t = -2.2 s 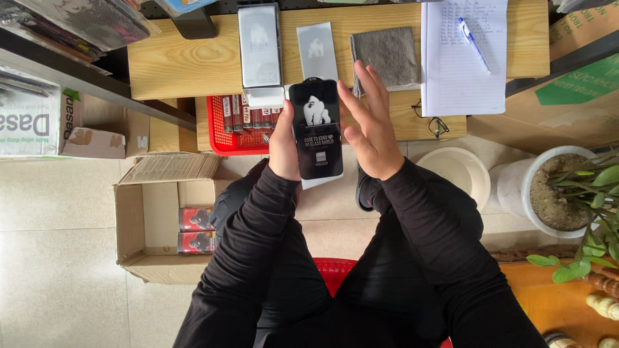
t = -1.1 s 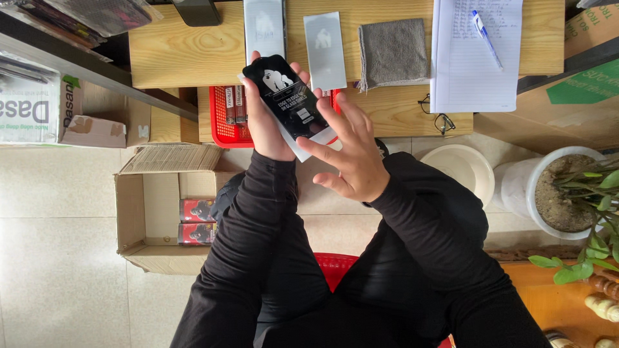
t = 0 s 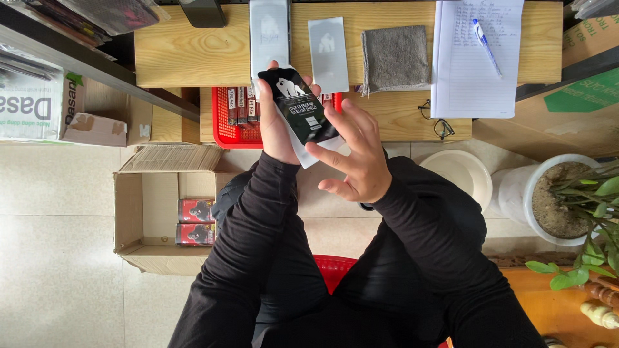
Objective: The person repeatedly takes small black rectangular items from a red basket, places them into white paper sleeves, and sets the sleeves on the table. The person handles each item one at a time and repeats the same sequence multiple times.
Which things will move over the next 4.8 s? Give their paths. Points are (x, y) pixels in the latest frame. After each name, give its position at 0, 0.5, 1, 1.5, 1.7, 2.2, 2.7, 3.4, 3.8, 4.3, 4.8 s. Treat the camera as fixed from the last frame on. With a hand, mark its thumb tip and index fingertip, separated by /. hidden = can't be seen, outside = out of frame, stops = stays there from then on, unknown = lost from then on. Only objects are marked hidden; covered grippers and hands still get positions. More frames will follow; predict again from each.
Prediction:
black screen protector with gorilla logo: (297, 106) (329, 118) (355, 143) (363, 129) (375, 123) (387, 126) (383, 126) (380, 126) (379, 126) (388, 123) (389, 124)
white paper sleeve: (298, 133) (312, 128) (335, 138) (333, 124) (318, 124) (326, 126) (329, 126) (331, 121) (331, 122) (335, 116) (340, 125)
left hand: (261, 85)/(280, 68) (313, 103)/(319, 73) (365, 148)/(355, 87) (358, 131)/(341, 82) (337, 107)/(327, 78) (344, 113)/(340, 85) (343, 114)/(342, 91) (345, 113)/(344, 95) (344, 114)/(344, 95) (337, 112)/(350, 106) (347, 130)/(355, 121)
right hand: (321, 194)/(306, 153) (341, 180)/(317, 146) (373, 139)/(356, 102) (374, 113)/(379, 72) (407, 99)/(392, 68) (428, 100)/(395, 64) (416, 104)/(387, 69) (413, 99)/(382, 73) (414, 96)/(379, 72) (420, 100)/(392, 72) (414, 95)/(392, 64)

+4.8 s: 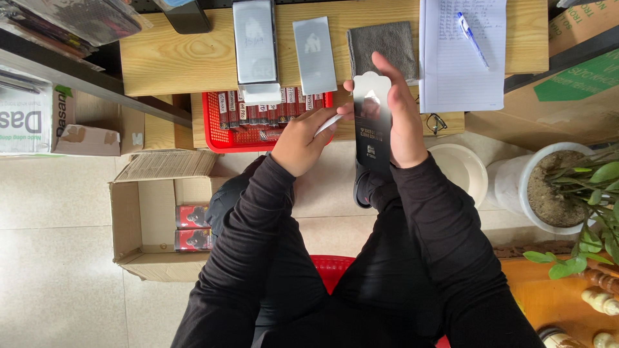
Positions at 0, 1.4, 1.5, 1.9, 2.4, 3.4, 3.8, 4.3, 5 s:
black screen protector with gorilla logo: (372, 122) (392, 92) (390, 92) (375, 97) (365, 102) (321, 141) (328, 145) hidden hidden
white paper sleeve: (327, 125) (326, 124) (326, 124) (325, 125) (327, 130) (321, 145) (327, 147) (326, 142) (313, 115)
left hand: (334, 130)/(341, 120) (331, 125)/(333, 126) (332, 125)/(335, 125) (331, 126)/(332, 124) (331, 130)/(335, 127) (334, 116)/(335, 121) (341, 122)/(336, 119) (336, 122)/(329, 116) (283, 95)/(296, 105)
right hand: (394, 92)/(373, 61) (446, 71)/(428, 60) (444, 70)/(426, 62) (435, 70)/(422, 71) (405, 77)/(416, 70) (332, 131)/(330, 108) (339, 128)/(338, 112) (337, 125)/(342, 100) (307, 163)/(310, 172)

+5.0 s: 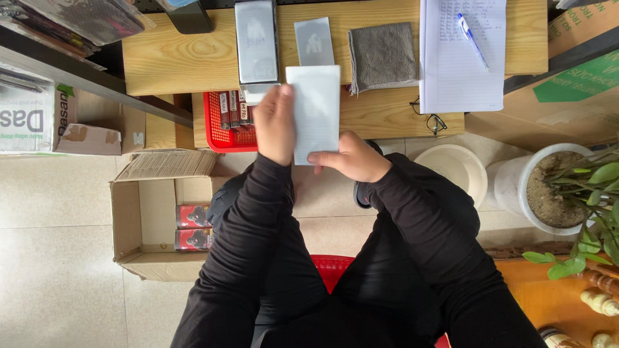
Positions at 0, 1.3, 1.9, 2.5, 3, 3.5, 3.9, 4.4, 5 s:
white paper sleeve: (314, 115) (350, 137) (257, 45) stops
white paper sleeve: (314, 46) (314, 46) (314, 46) (314, 46) (317, 56) (320, 56) (339, 74) (308, 128) (305, 123)
left hand: (285, 94)/(297, 105) (358, 141)/(342, 122) (239, 58)/(248, 38) (257, 57)/(248, 39) (323, 94)/(322, 110) (313, 91)/(317, 102) (325, 119)/(329, 127) (264, 98)/(341, 101) (279, 100)/(344, 112)
right hand: (308, 163)/(311, 172) (379, 77)/(388, 110) (349, 100)/(352, 115) (339, 113)/(340, 121) (354, 101)/(355, 105) (351, 104)/(351, 107) (334, 107)/(333, 120) (314, 165)/(315, 173) (319, 153)/(319, 153)

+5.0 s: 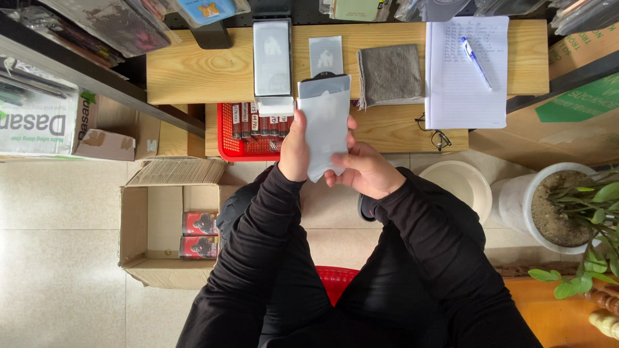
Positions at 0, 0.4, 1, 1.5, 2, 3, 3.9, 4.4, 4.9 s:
white paper sleeve: (324, 129) (319, 127) (348, 129) (344, 132) (341, 132) (356, 138) (359, 169) (360, 179) (342, 166)
black screen protector with gorilla logo: (324, 114) (318, 104) (357, 118) (356, 121) (367, 115) (387, 117) (412, 113) (369, 146) (345, 139)
left hand: (296, 110)/(355, 124) (297, 109)/(341, 112) (366, 150)/(350, 107) (366, 151)/(347, 104) (364, 153)/(348, 107) (382, 166)/(355, 119) (364, 175)/(375, 163) (351, 134)/(393, 146) (324, 118)/(365, 121)
right hand: (329, 161)/(329, 162) (346, 140)/(345, 139) (376, 111)/(375, 118) (371, 118)/(371, 124) (398, 106)/(398, 109) (434, 96)/(393, 83) (486, 72)/(430, 67) (411, 88)/(362, 101) (389, 119)/(370, 74)

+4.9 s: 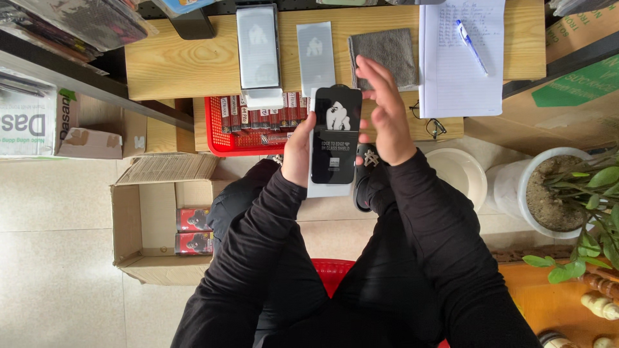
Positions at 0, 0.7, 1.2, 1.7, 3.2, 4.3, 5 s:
white paper sleeve: (332, 164) (294, 145) (306, 152) (323, 164) (301, 148) (323, 162) (322, 161)
black screen protector with gorilla logo: (336, 134) (295, 113) (311, 118) (332, 134) (302, 112) (337, 142) (325, 128)
left hand: (313, 113)/(355, 115) (261, 97)/(305, 89) (274, 97)/(314, 93) (312, 113)/(358, 124) (268, 92)/(315, 93) (326, 122)/(352, 134) (302, 116)/(344, 114)
right hand: (380, 113)/(359, 65) (301, 199)/(277, 159) (318, 179)/(294, 143) (361, 130)/(356, 77) (303, 208)/(278, 170) (347, 154)/(336, 98) (360, 135)/(352, 80)

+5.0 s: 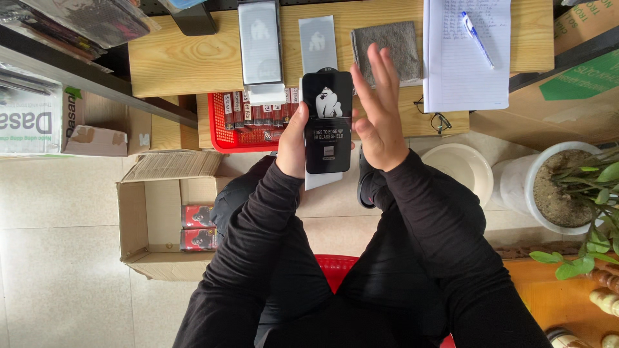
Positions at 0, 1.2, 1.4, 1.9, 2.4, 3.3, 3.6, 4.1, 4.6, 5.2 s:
white paper sleeve: (324, 155) (280, 123) (286, 128) (283, 122) (289, 125) (325, 138) (320, 134) (296, 120) (323, 127) (319, 117)
black screen protector with gorilla logo: (327, 121) (273, 92) (283, 95) (271, 94) (283, 96) (342, 139) (336, 140) (310, 112) (328, 116) (349, 121)
left hand: (303, 109)/(346, 107) (238, 81)/(278, 61) (249, 83)/(260, 57) (232, 82)/(246, 55) (246, 84)/(256, 57) (351, 137)/(344, 82) (341, 127)/(334, 79) (305, 99)/(298, 61) (349, 137)/(336, 77) (338, 119)/(318, 70)
right hand: (362, 128)/(354, 72) (323, 184)/(299, 141) (315, 191)/(292, 150) (332, 170)/(312, 125) (323, 184)/(300, 141) (361, 150)/(334, 106) (369, 136)/(347, 90) (334, 184)/(306, 147) (356, 127)/(345, 83) (366, 103)/(365, 65)

